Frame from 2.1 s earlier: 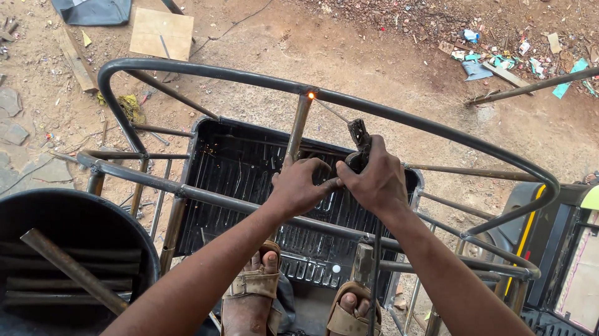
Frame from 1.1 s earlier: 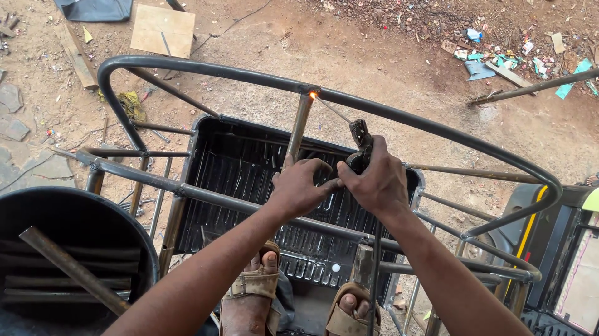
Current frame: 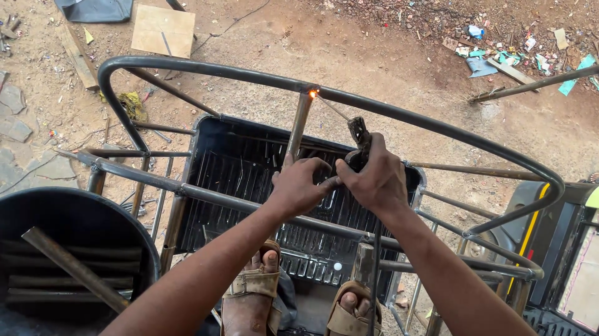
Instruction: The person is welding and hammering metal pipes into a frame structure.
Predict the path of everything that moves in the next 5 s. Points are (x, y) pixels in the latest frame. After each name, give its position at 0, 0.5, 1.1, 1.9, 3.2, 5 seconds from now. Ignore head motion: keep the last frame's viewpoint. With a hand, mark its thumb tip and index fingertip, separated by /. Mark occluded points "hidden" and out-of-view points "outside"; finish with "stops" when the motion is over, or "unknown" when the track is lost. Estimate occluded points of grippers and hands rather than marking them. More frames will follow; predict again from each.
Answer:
black welding electrode holder with rod: (362, 147) (362, 147) (363, 147) (360, 147) (362, 148) (465, 251)
left hand: (340, 182)/(325, 170) (345, 180)/(325, 169) (340, 182)/(325, 171) (340, 183)/(324, 172) (342, 183)/(326, 173) (81, 261)/(85, 266)
right hand: (342, 162)/(364, 145) (340, 163)/(361, 143) (341, 162)/(364, 141) (338, 162)/(360, 145) (340, 162)/(362, 143) (469, 270)/(449, 240)

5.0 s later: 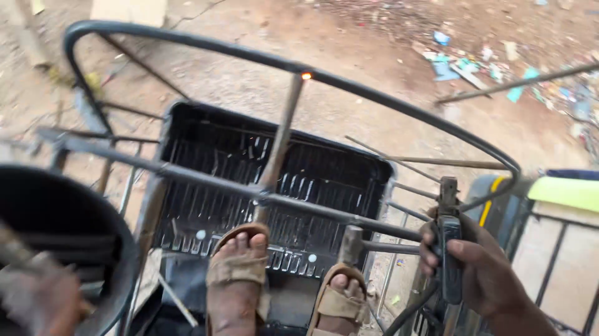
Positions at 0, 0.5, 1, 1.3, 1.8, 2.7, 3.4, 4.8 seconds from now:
black welding electrode holder with rod: (449, 229) (594, 271) outside outside (585, 302) (443, 235) (437, 232) (426, 236)
short rusty metal pipe: (28, 263) (331, 87) (370, 140) (365, 140) (362, 139) (369, 129) stops
left hand: (44, 255)/(48, 260) (320, 109)/(319, 92) (368, 157)/(360, 144) (367, 157)/(354, 146) (367, 159)/(353, 144) (370, 151)/(359, 145) stops
right hand: (454, 245)/(433, 220) outside/(566, 269) outside outside (590, 316)/(564, 292) (428, 267)/(449, 218) (420, 263)/(440, 216) (411, 268)/(432, 221)

